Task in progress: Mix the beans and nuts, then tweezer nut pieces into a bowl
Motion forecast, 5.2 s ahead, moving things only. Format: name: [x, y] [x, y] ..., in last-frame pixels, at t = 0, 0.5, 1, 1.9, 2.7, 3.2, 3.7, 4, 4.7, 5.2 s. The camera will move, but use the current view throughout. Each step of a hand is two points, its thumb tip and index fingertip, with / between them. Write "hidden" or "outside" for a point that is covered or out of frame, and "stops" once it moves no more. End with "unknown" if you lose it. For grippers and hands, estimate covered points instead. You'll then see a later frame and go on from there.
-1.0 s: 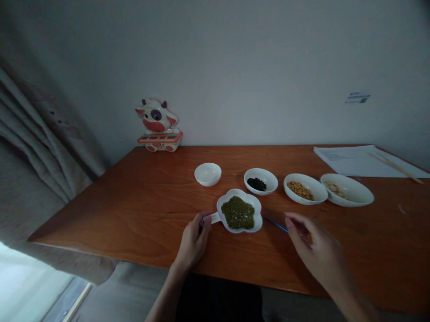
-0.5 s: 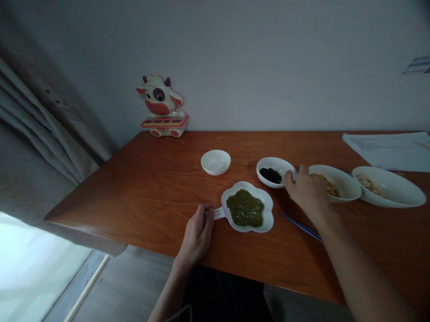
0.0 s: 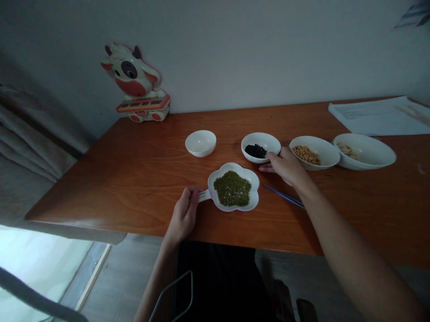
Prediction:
medium-small white bowl: [261, 148] [258, 144] [258, 148] [253, 158] [245, 165] [241, 167] [242, 167] [243, 166] [245, 164] [252, 156]
right hand: [262, 154]/[265, 150] [262, 156]/[273, 142] [265, 156]/[265, 142] [263, 156]/[259, 137] [256, 161]/[251, 143] [253, 166]/[247, 146] [254, 166]/[249, 146] [255, 166]/[249, 145] [258, 169]/[254, 147] [262, 155]/[266, 144]

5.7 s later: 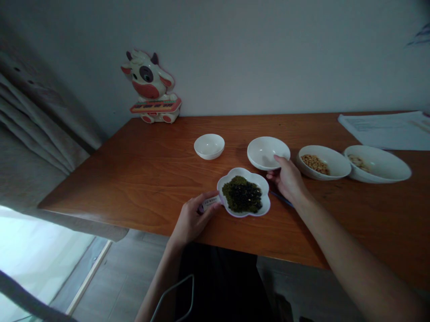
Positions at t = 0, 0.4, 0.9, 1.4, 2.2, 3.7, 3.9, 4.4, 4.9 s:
flower-shaped dish with handle: [243, 192] [235, 189] [236, 191] [237, 191] [242, 196] [236, 199] [231, 191] [237, 201] [242, 202]
medium-large white bowl: [324, 163] [324, 163] [324, 163] [324, 163] [324, 163] [324, 163] [324, 165] [328, 169] [308, 171]
left hand: [218, 204]/[219, 195] [202, 190]/[206, 188] [206, 194]/[211, 194] [205, 196]/[210, 193] [208, 202]/[213, 194] [201, 198]/[207, 190] [197, 194]/[204, 187] [202, 199]/[208, 191] [209, 206]/[218, 197]
right hand: [272, 156]/[274, 157] [270, 159]/[271, 160] [269, 159]/[275, 158] [270, 156]/[274, 153] [320, 162]/[321, 159] [326, 176]/[322, 176] [324, 173]/[313, 172] [326, 186]/[318, 175] unknown

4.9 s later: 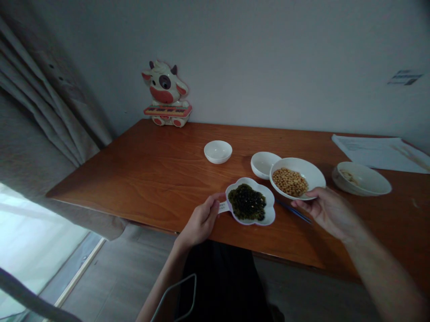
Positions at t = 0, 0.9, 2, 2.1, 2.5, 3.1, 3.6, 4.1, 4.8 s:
medium-large white bowl: [306, 178] [276, 178] [267, 181] [266, 182] [266, 181] [264, 183] [302, 173] [311, 178] [297, 169]

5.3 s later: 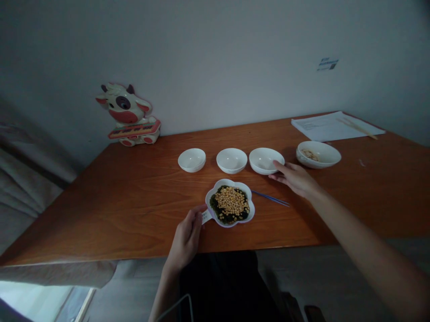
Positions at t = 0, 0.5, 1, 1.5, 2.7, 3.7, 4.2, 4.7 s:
large white bowl: [318, 155] [318, 155] [316, 158] [304, 169] [236, 187] [232, 191] [246, 183] [313, 153]
right hand: [273, 163]/[272, 163] [318, 164]/[319, 162] [323, 171]/[317, 162] [310, 183]/[304, 180] [247, 185]/[248, 173] [252, 196]/[241, 178] [258, 186]/[259, 168] [312, 167]/[314, 164]

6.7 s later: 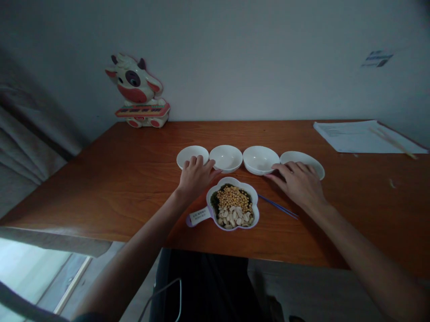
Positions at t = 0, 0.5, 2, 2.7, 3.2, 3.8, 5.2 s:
flower-shaped dish with handle: [232, 204] [232, 204] [235, 206] [234, 206] [234, 206] [229, 209] [226, 217]
small white bowl: [192, 158] [178, 168] [179, 172] stops
medium-small white bowl: [226, 159] [213, 165] stops
medium-large white bowl: [261, 160] [249, 165] [251, 169] stops
large white bowl: [302, 166] [291, 173] [295, 181] stops
blue tweezers: [279, 207] [279, 207] [277, 203] [292, 205] [255, 209] [251, 219] [264, 189]
left hand: [220, 172]/[211, 167] [207, 179]/[201, 174] [202, 218]/[207, 205] [202, 217]/[206, 210] [209, 194]/[213, 192] [221, 239]/[229, 238] [201, 206]/[210, 194]
right hand: [268, 176]/[274, 169] [258, 183]/[263, 176] [277, 209]/[275, 193] [285, 206]/[289, 202] [256, 211]/[247, 205] [247, 221]/[248, 226] [282, 188]/[255, 187]

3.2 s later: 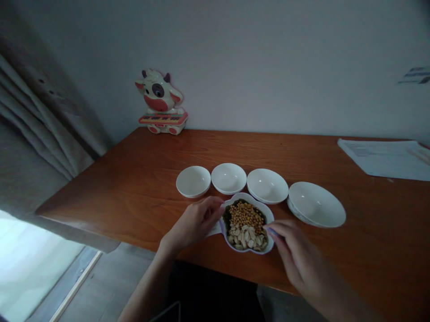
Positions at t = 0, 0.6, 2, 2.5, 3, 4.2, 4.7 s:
flower-shaped dish with handle: [247, 224] [242, 227] [238, 234] stops
blue tweezers: [271, 232] [265, 240] [282, 213] [271, 200] [265, 203] [260, 210] [257, 206]
left hand: [223, 209]/[227, 207] [234, 261]/[243, 260] [213, 219]/[223, 208] [219, 220]/[216, 227] [213, 216]/[213, 220] [214, 215]/[219, 211] [213, 216]/[219, 212]
right hand: [274, 236]/[264, 227] [262, 243]/[262, 249] [305, 215]/[272, 208] [272, 196]/[264, 199] [263, 194]/[254, 204] [256, 207]/[252, 212] [251, 204]/[246, 208]

